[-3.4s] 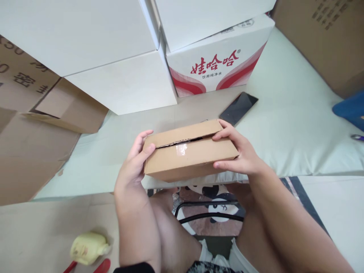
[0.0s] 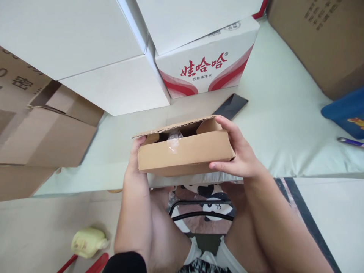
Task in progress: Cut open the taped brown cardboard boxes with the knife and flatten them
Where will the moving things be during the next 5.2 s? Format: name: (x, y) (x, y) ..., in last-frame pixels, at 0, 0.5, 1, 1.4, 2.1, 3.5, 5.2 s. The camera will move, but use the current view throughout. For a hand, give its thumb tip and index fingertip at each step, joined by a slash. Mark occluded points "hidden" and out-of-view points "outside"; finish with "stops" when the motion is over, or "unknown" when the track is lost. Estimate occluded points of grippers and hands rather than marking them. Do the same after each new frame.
small taped brown cardboard box: (184, 149) (167, 120) (186, 117) (182, 112) (350, 59) (297, 75) (262, 143)
right hand: (207, 168)/(211, 119) (206, 145)/(206, 120) (196, 144)/(199, 116) (189, 150)/(201, 112) (332, 109)/(348, 99) (300, 111)/(308, 101) outside/(317, 126)

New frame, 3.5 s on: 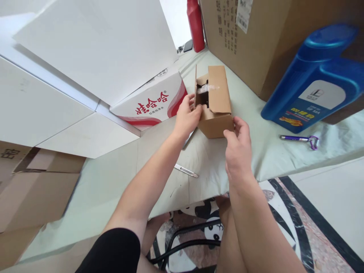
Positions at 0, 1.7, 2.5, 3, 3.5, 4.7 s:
small taped brown cardboard box: (214, 102) (174, 178) (179, 193) (170, 187) (154, 162) (148, 150)
left hand: (203, 103)/(199, 96) (149, 139)/(151, 141) (154, 153)/(157, 148) (123, 167)/(134, 156) (120, 164)/(134, 161) (133, 173)/(120, 162)
right hand: (225, 131)/(232, 119) (245, 132)/(226, 148) (238, 129)/(229, 158) (225, 131)/(214, 138) (178, 164)/(178, 140) (176, 153)/(174, 142)

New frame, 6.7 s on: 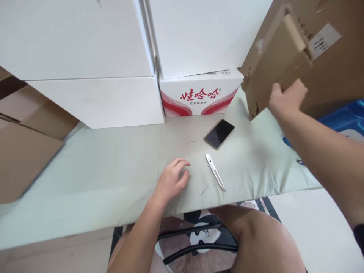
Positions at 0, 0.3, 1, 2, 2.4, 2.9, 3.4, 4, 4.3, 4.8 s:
small taped brown cardboard box: hidden (253, 71) (248, 89) stops
small taped brown cardboard box: (24, 159) (24, 159) (24, 159) outside outside (140, 162) (163, 176) (116, 232) (136, 208) (157, 205)
left hand: (185, 170)/(190, 167) (187, 166)/(192, 164) (184, 168)/(189, 164) (51, 200)/(42, 190) (25, 233)/outside (125, 190)/(110, 173) unknown

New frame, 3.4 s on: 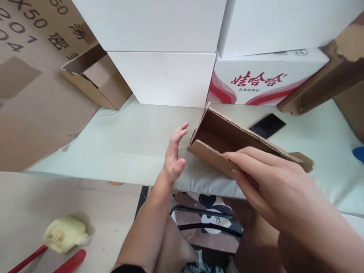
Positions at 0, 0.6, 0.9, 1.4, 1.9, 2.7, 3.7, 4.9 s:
small taped brown cardboard box: (239, 148) (222, 169) (224, 163) (227, 167) (229, 160) (219, 151) (214, 146) (213, 147)
right hand: (236, 169)/(220, 165) (236, 169)/(222, 156) (234, 173)/(222, 154) (274, 208)/(271, 224) (266, 173)/(267, 157) (243, 167)/(247, 140) (243, 149)/(248, 127) (251, 143)/(243, 133)

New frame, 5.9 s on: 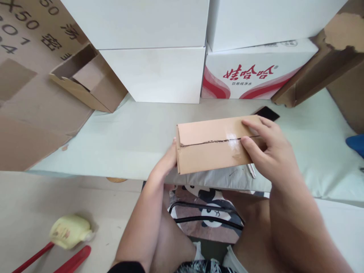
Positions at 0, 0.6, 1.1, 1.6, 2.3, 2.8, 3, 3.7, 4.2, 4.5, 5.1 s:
white utility knife: (251, 170) (251, 170) (252, 170) (324, 128) (279, 153) (248, 161) (247, 161) (238, 160) (237, 160) (237, 160) (243, 156)

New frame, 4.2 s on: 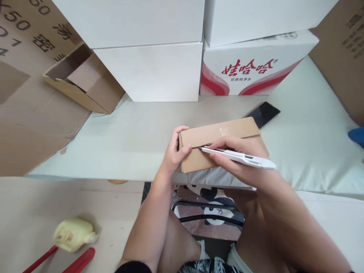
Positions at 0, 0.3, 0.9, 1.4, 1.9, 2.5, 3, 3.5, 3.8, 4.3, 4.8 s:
white utility knife: (239, 158) (239, 157) (246, 153) (258, 150) (268, 146) (273, 145) (278, 144) stops
right hand: (208, 154)/(209, 155) (209, 152)/(210, 154) (216, 147)/(216, 153) (228, 144)/(231, 154) (237, 142)/(240, 153) (239, 141)/(243, 152) (243, 141)/(246, 151) stops

